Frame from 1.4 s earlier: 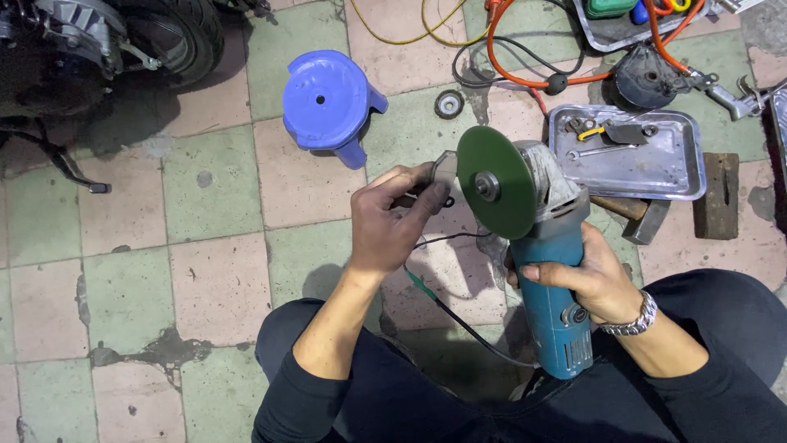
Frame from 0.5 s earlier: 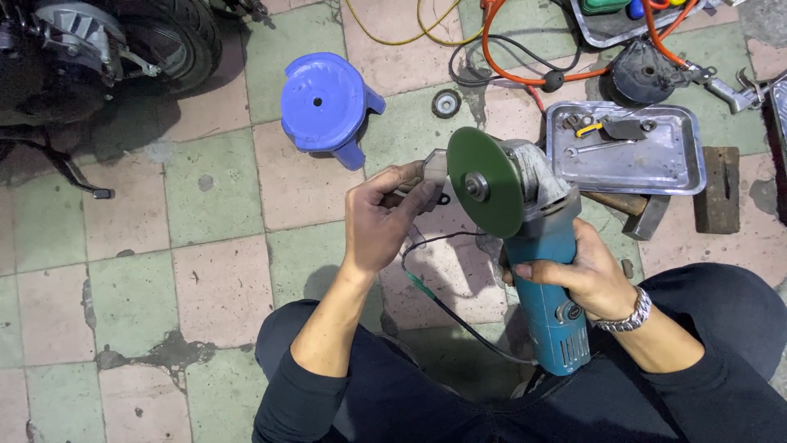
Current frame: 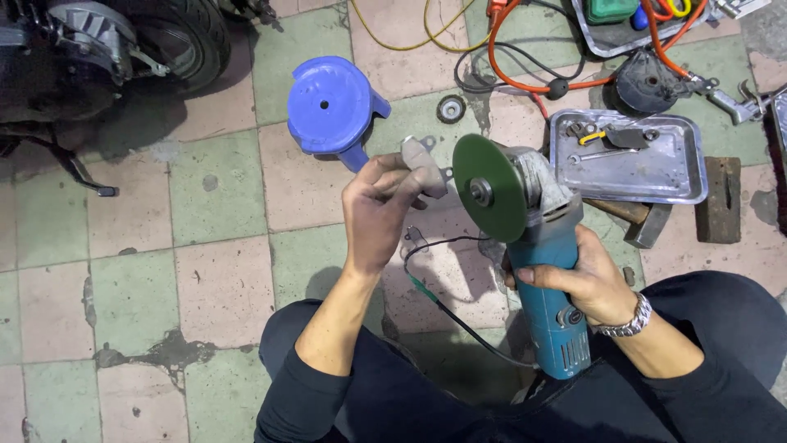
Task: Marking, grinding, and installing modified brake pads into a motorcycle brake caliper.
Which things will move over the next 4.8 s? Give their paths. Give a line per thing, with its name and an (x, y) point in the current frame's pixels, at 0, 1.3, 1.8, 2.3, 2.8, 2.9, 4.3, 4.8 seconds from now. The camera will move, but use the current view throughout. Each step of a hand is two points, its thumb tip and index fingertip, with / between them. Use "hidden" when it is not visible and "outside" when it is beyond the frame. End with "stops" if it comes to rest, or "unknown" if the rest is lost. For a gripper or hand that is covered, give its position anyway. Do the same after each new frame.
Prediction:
left hand: (430, 173)/(421, 159) (433, 176)/(418, 157) (435, 175)/(421, 159) (432, 177)/(417, 164) (430, 174)/(414, 170) (429, 175)/(415, 169) (433, 177)/(420, 163) (425, 161)/(410, 148)
right hand: (507, 284)/(513, 248) (511, 282)/(518, 247) (514, 284)/(520, 249) (522, 280)/(519, 259) (523, 278)/(522, 259) (524, 278)/(521, 259) (525, 280)/(522, 254) (508, 274)/(519, 242)

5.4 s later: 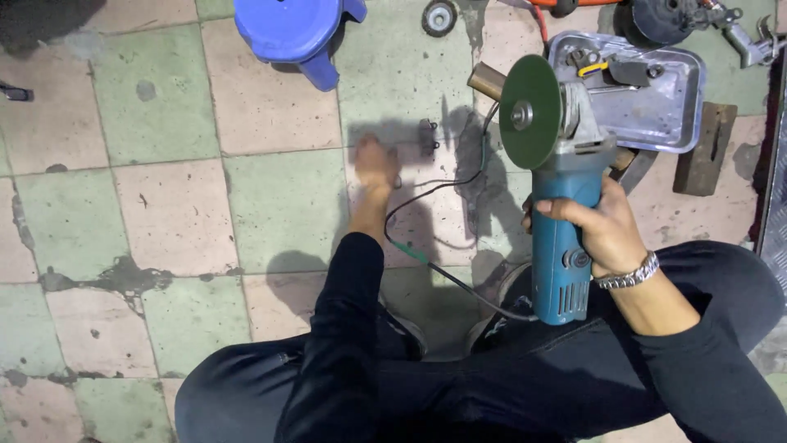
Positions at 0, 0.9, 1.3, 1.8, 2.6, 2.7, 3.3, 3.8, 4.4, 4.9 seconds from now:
teal angle grinder with green disc: (563, 185) (580, 200) (553, 194) (531, 198) stops
grey brake pad with two eyelets: (375, 127) (378, 50) (392, 63) (392, 61) (395, 61) (394, 62) (398, 63) (399, 63) (400, 66) (402, 69)
left hand: (402, 150)/(381, 138) (385, 59)/(377, 36) (401, 76)/(383, 45) (405, 84)/(387, 47) (403, 86)/(393, 56) (404, 86)/(394, 56) (409, 89)/(392, 62) (409, 86)/(390, 70) (408, 88)/(392, 68) (410, 93)/(396, 70)
right hand: (514, 208)/(536, 184) (529, 226)/(548, 196) (516, 236)/(526, 184) (501, 238)/(507, 190) (506, 236)/(511, 193) (505, 236)/(511, 202) (504, 235)/(510, 204) (503, 235)/(507, 200) (501, 236)/(505, 209) (503, 238)/(505, 206)

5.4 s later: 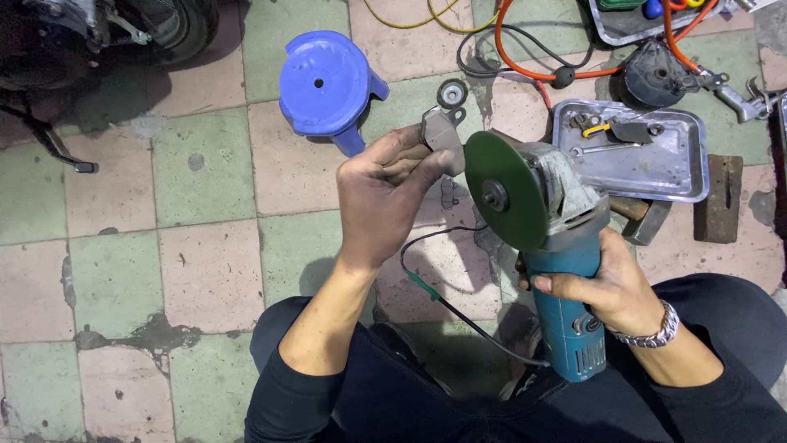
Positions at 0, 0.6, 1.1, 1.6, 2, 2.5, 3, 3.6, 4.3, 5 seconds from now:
grey brake pad with two eyelets: (444, 140) (443, 140) (442, 139) (439, 136) (433, 139) (455, 157) (463, 161) stops
left hand: (451, 159)/(438, 134) (449, 157)/(435, 130) (450, 157)/(438, 135) (447, 154)/(431, 143) (435, 151)/(426, 131) (457, 163)/(455, 153) (463, 166)/(463, 152) (468, 169)/(464, 149) (467, 169)/(464, 151) (466, 172)/(463, 156)

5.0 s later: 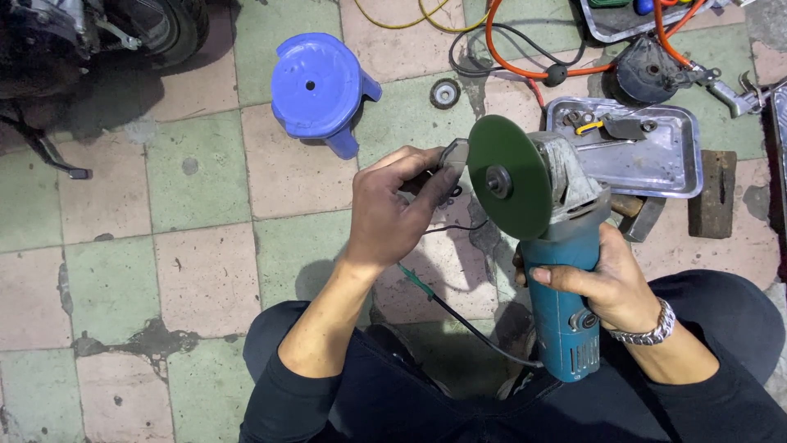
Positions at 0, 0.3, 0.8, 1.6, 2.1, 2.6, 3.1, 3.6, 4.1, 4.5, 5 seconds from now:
teal angle grinder with green disc: (558, 242) (558, 244) (558, 244) (556, 244) (559, 244) (560, 245) (556, 244) (556, 244) (559, 234) (557, 228) (517, 243)
grey brake pad with two eyelets: (453, 166) (453, 166) (453, 167) (452, 165) (454, 167) (454, 169) (453, 168) (453, 167) (433, 153) (402, 210) (406, 222)
left hand: (455, 174)/(452, 157) (455, 174)/(453, 160) (456, 173)/(454, 159) (457, 173)/(454, 158) (456, 174)/(454, 160) (458, 175)/(455, 161) (457, 175)/(457, 158) (457, 173)/(455, 158) (434, 154)/(422, 136) (391, 197)/(390, 195) (419, 168)/(420, 152)
right hand: (536, 278)/(532, 249) (536, 279)/(531, 251) (536, 278)/(532, 248) (534, 279)/(531, 256) (535, 278)/(532, 251) (535, 279)/(533, 252) (534, 279)/(531, 252) (534, 276)/(533, 254) (523, 262)/(529, 224) (522, 235)/(538, 216) (513, 238)/(513, 236)

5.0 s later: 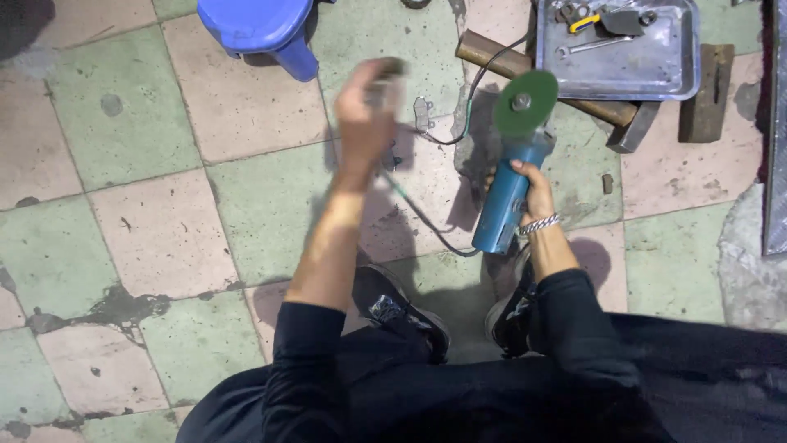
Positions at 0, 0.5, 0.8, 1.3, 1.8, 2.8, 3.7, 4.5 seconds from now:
teal angle grinder with green disc: (513, 166) (504, 186) (506, 181) (514, 181) (514, 181) hidden hidden hidden
grey brake pad with two eyelets: (423, 114) (423, 114) (423, 114) (423, 114) (547, 94) hidden hidden hidden
left hand: (403, 84)/(402, 62) (479, 262)/(490, 223) (485, 262)/(485, 214) (475, 240)/(467, 239) (380, 148)/(371, 151) unknown
right hand: (508, 161)/(504, 160) (499, 177)/(489, 176) (500, 181)/(491, 176) (450, 183)/(457, 192) (409, 110)/(415, 108) unknown

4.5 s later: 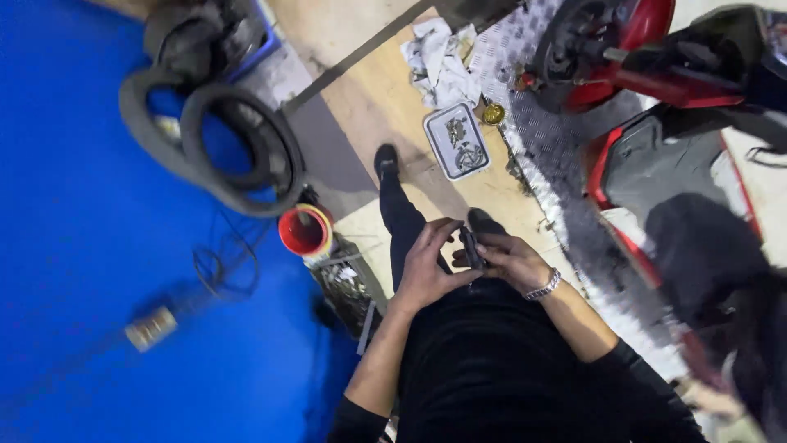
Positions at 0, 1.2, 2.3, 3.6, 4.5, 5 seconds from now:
grey brake pad with two eyelets: (473, 250) (417, 172) (387, 270) (377, 248) (391, 293) (470, 315)
grey brake pad with two eyelets: (466, 245) (446, 153) (402, 276) (393, 250) (406, 302) (507, 311)
left hand: (482, 269)/(462, 219) (424, 165)/(456, 164) (382, 298)/(414, 292) (373, 267)/(408, 258) (388, 323)/(421, 319) (489, 318)/(504, 308)
right hand: (466, 244)/(465, 233) (431, 180)/(416, 167) (388, 269)/(390, 261) (387, 249)/(389, 236) (393, 292)/(393, 281) (472, 324)/(471, 319)

